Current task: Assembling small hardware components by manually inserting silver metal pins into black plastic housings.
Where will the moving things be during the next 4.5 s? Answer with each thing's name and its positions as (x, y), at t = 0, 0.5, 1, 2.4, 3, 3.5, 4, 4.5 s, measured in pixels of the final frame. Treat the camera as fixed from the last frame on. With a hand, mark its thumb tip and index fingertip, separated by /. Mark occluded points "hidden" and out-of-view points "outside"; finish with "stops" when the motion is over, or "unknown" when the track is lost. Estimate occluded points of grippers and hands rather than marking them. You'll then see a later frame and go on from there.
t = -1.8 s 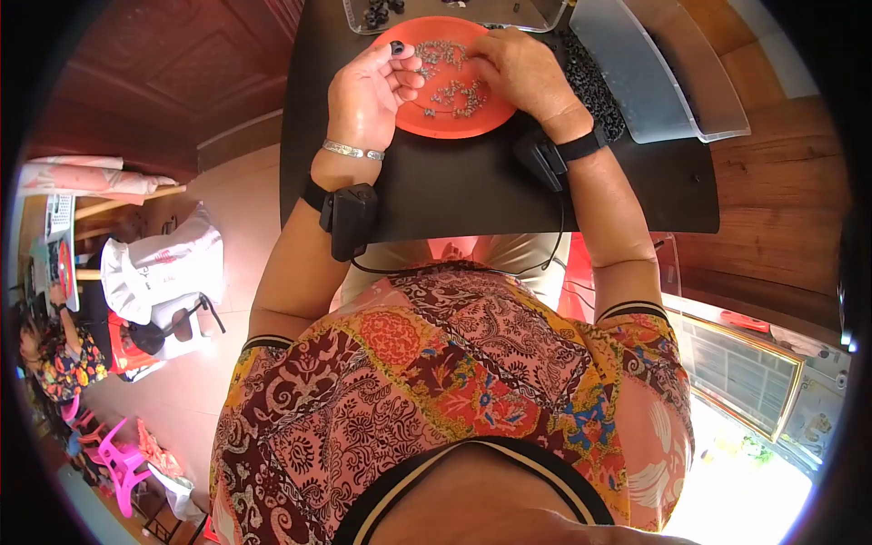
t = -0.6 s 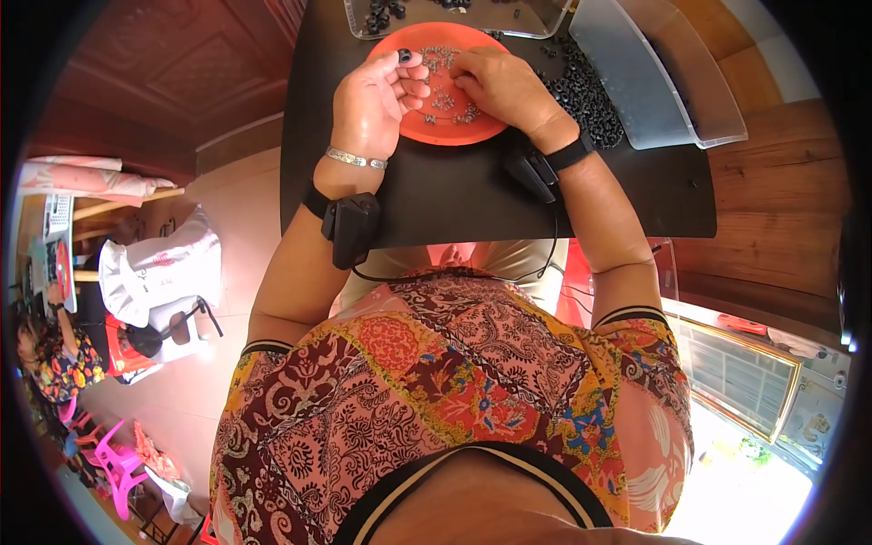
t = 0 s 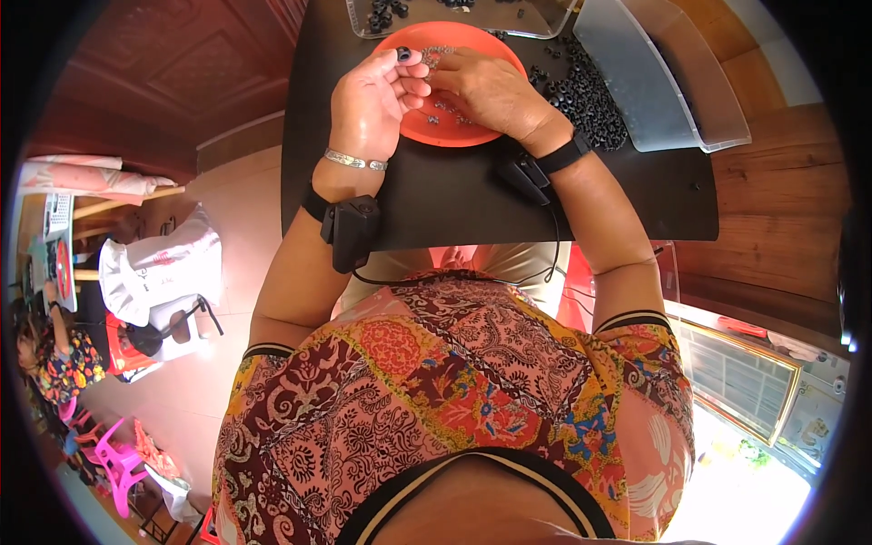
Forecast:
black plastic housing: (403, 53) (415, 58) (440, 72) (412, 63) (383, 61) (399, 62) (427, 68) (427, 67)
black plastic cap: hidden hidden hidden hidden hidden hidden (466, 58) (451, 75)
left hand: (388, 53)/(412, 58) (396, 56)/(423, 64) (422, 69)/(449, 79) (395, 62)/(418, 71) (371, 58)/(387, 63) (384, 57)/(407, 67) (410, 64)/(437, 78) (410, 60)/(439, 78)
right hand: (445, 96)/(434, 81) (455, 68)/(450, 57) (441, 62)/(433, 52) (498, 24)/(500, 14) (527, 81)/(521, 68) (525, 66)/(525, 59) (475, 68)/(465, 56) (459, 86)/(453, 73)

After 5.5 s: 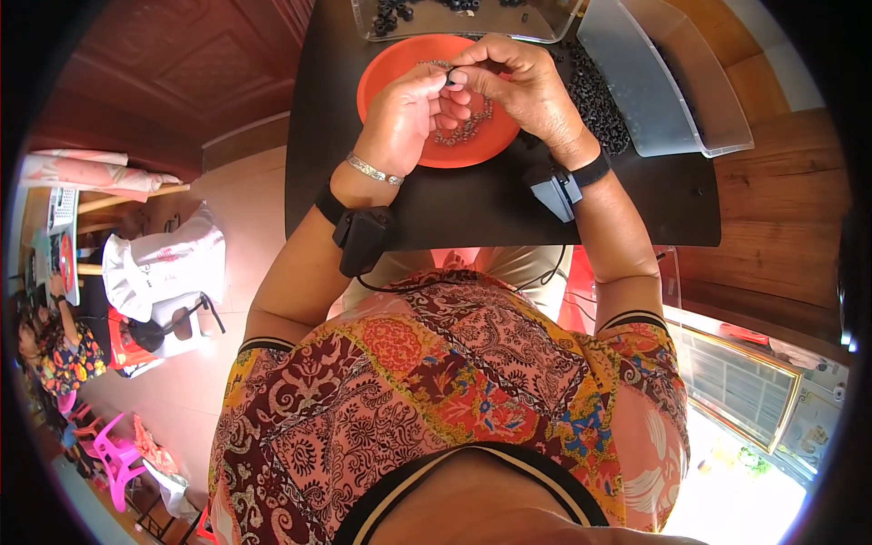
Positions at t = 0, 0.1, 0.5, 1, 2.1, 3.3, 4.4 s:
left hand: (433, 72)/(456, 84) (433, 74)/(456, 81) (422, 65)/(448, 69) (426, 64)/(453, 71) (421, 63)/(445, 65) (437, 67)/(447, 65) (390, 50)/(402, 59)
right hand: (458, 74)/(455, 65) (458, 77)/(454, 65) (450, 85)/(450, 58) (447, 90)/(448, 62) (443, 83)/(441, 57) (450, 83)/(451, 55) (691, 539)/outside

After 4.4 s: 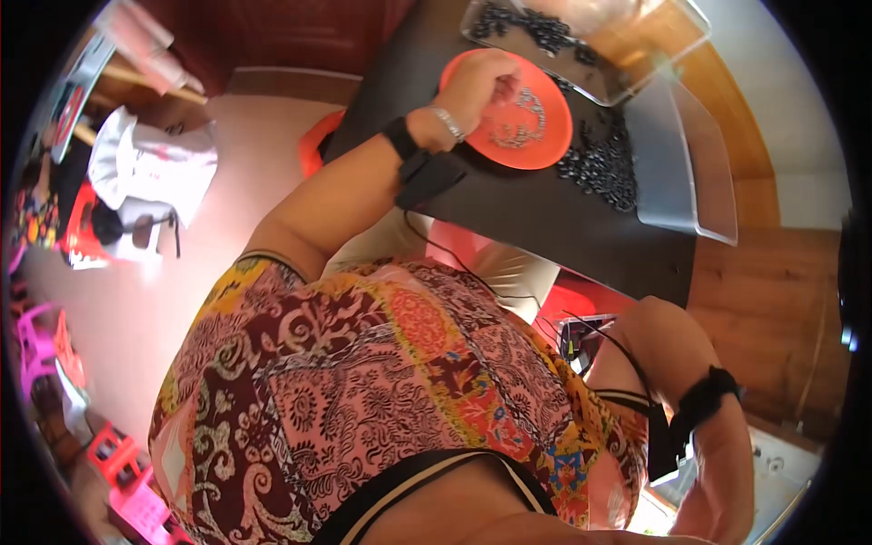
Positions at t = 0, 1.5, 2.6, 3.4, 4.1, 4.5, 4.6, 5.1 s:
left hand: (510, 63)/(513, 77) (475, 41)/(485, 54) unknown
right hand: outside (584, 536)/outside (579, 532)/(567, 521) (368, 147)/(332, 144) (405, 145)/(349, 140) (403, 145)/(340, 146) (401, 126)/(334, 148) (503, 105)/(502, 87)

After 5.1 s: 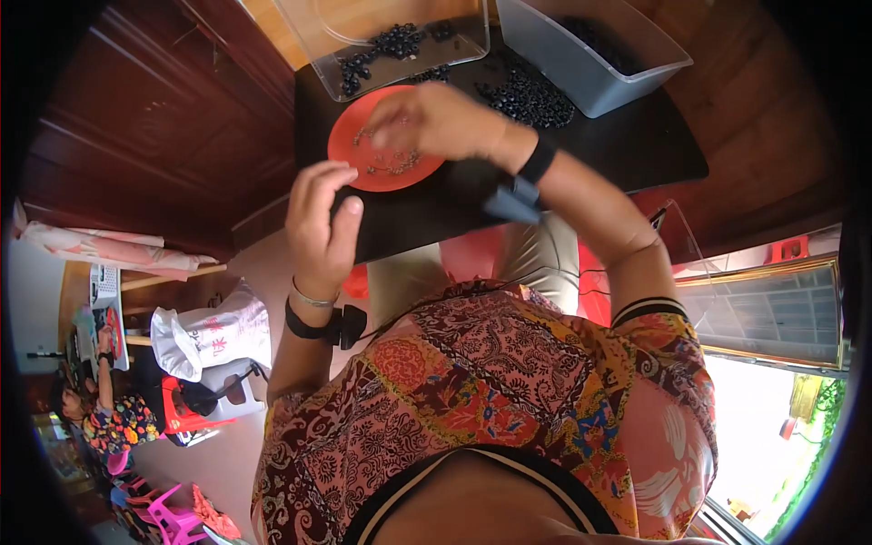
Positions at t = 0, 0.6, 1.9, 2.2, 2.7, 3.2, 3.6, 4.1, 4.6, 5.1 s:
black plastic housing: hidden hidden hidden hidden hidden (472, 128) (472, 134) (409, 188) (397, 193) (394, 192)
orange plate of pins: (391, 138) (403, 140) (382, 163) stops
left hand: (358, 203)/(353, 176) (410, 221)/(405, 186) (381, 223)/(374, 203) (383, 219)/(379, 199) (392, 217)/(388, 197) (390, 218)/(385, 201) (386, 213)/(381, 197) (394, 190)/(409, 190) (379, 192)/(404, 185) (375, 192)/(400, 182)
right hand: (381, 140)/(376, 125) (455, 84)/(437, 81) (481, 107)/(462, 101) (504, 101)/(488, 90) (489, 131)/(484, 120) (478, 132)/(480, 120) (475, 148)/(473, 133) (418, 197)/(413, 177) (408, 205)/(401, 181) (404, 206)/(389, 183)

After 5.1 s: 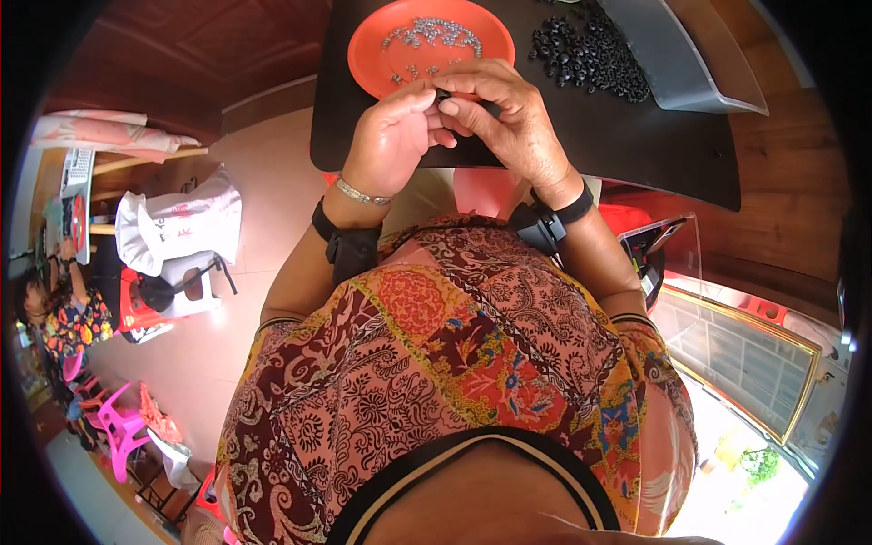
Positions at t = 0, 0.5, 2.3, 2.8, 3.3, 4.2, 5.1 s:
black plastic housing: (441, 95) (441, 110) hidden (420, 107) (421, 109) (424, 113) (470, 96)
silver metal pin: hidden hidden hidden (457, 53) (435, 107) hidden hidden
left hand: (418, 89)/(450, 88) (422, 104)/(448, 106) unknown
right hand: (447, 115)/(440, 83) (447, 121)/(446, 99) (479, 83)/(471, 73) (469, 64)/(461, 55) (447, 114)/(448, 106) (525, 50)/(521, 40) (536, 71)/(516, 57)

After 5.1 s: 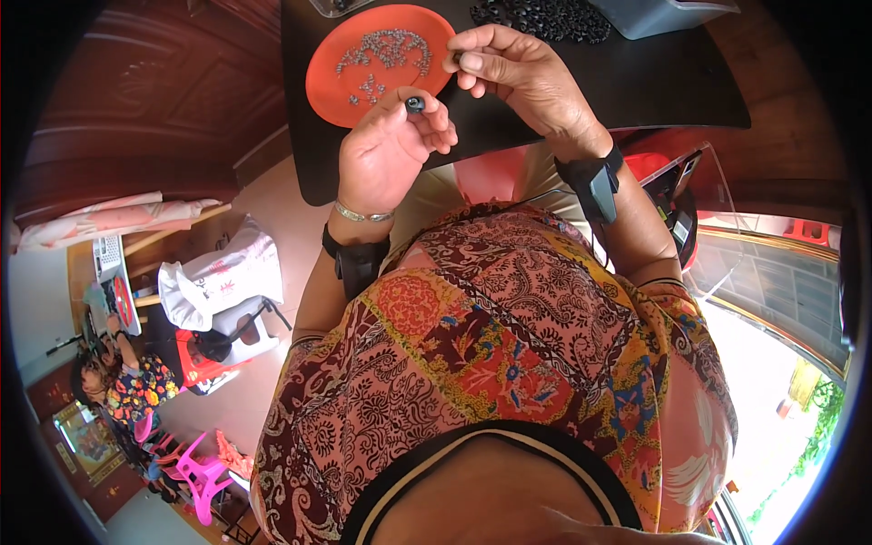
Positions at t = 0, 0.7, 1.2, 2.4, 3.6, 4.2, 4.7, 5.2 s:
black plastic housing: (414, 104) (426, 106) (431, 110) (432, 100) hidden hidden hidden hidden
black plastic cap: (458, 57) (436, 91) (436, 105) (439, 98) hidden hidden hidden hidden
black plastic housing: hidden hidden hidden hidden (483, 21) (437, 85) (421, 115) (399, 129)
left hand: (388, 104)/(425, 105) (402, 103)/(436, 111) (409, 104)/(442, 113) (411, 92)/(446, 81) (375, 117)/(405, 120) (402, 102)/(436, 103) (403, 113)/(436, 99) (382, 125)/(408, 128)
right hand: (469, 54)/(448, 48) (449, 93)/(429, 82) (449, 103)/(432, 95) (437, 111)/(430, 87) (491, 25)/(495, 15) (449, 95)/(429, 73) (430, 119)/(403, 100) (421, 121)/(408, 114)

